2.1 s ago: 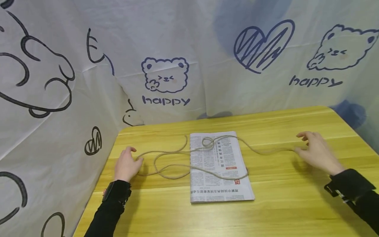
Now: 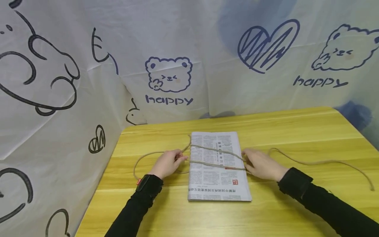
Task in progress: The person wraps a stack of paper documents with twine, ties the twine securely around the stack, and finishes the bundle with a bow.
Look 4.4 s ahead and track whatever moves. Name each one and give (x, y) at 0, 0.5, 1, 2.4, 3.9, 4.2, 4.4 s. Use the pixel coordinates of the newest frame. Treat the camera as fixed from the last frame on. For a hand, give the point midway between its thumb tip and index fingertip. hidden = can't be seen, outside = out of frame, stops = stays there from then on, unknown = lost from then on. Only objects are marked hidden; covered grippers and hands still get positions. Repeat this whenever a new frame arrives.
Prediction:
left hand: (183, 158) (179, 156) (196, 163) (184, 173) (194, 160) (189, 161) (185, 161)
right hand: (239, 158) (258, 166) (240, 160) (253, 163) (244, 159) (248, 161) (253, 162)

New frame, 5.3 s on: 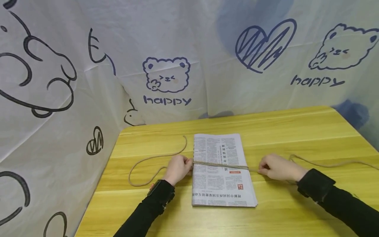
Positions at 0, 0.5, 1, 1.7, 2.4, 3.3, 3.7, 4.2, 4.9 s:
length of brown twine: (221, 165) (221, 163) (215, 159) (210, 165) (210, 165) (210, 167) stops
left hand: (190, 163) (168, 160) (167, 131) (195, 125) (183, 143) (202, 121) (190, 145) (193, 171) (202, 176)
right hand: (254, 170) (255, 164) (235, 177) (222, 197) (233, 202) (224, 215) (236, 176) (236, 161) (234, 162)

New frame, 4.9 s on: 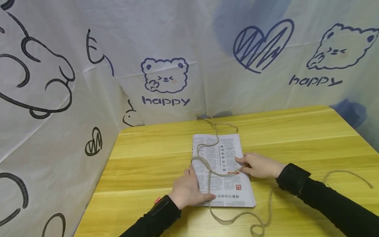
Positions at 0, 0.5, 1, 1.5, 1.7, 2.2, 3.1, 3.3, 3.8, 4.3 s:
length of brown twine: (210, 169) (207, 164) (216, 155) (216, 155) (217, 153) (214, 153) (216, 157) (216, 157) (215, 161) (216, 167)
left hand: (201, 176) (192, 180) (193, 149) (191, 156) (186, 155) (150, 150) (156, 150) (185, 158) (200, 169) (186, 166)
right hand: (233, 162) (238, 178) (223, 198) (238, 158) (242, 159) (263, 157) (259, 152) (240, 152) (235, 173) (251, 176)

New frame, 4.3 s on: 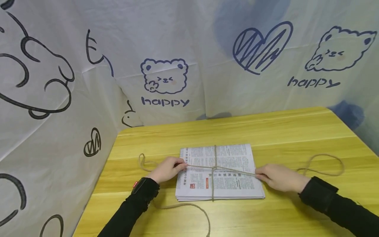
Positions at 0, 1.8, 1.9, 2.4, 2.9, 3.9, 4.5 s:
left hand: (185, 167) (138, 130) (143, 138) (144, 165) (138, 158) (187, 165) (185, 166)
right hand: (250, 177) (265, 149) (264, 151) (278, 153) (288, 160) (237, 158) (241, 174)

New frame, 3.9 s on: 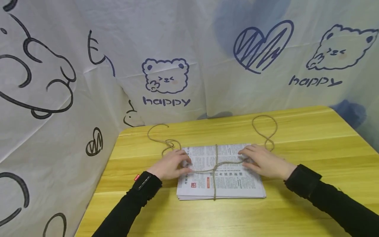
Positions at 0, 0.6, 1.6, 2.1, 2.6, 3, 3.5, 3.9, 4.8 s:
stack of folded newspapers: (220, 171) (220, 171) (220, 171) (220, 171) (220, 174) (220, 173) (220, 174) (222, 172) (227, 168)
left hand: (188, 165) (186, 166) (186, 163) (192, 157) (187, 160) (186, 160) (188, 164) (187, 161) (185, 169)
right hand: (238, 158) (242, 173) (245, 163) (236, 154) (239, 155) (241, 157) (243, 157) (246, 154) (260, 162)

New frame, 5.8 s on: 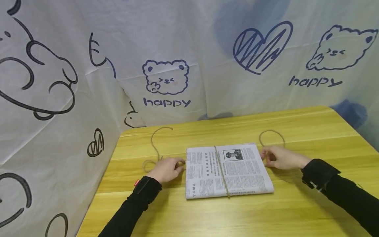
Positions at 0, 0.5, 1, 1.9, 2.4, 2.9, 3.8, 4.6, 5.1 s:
left hand: (184, 162) (203, 150) (212, 147) (204, 149) (182, 175) (178, 172) (159, 156) (139, 122) (129, 103)
right hand: (259, 159) (250, 156) (250, 157) (253, 159) (258, 163) (262, 168) (278, 153) (281, 132) (279, 129)

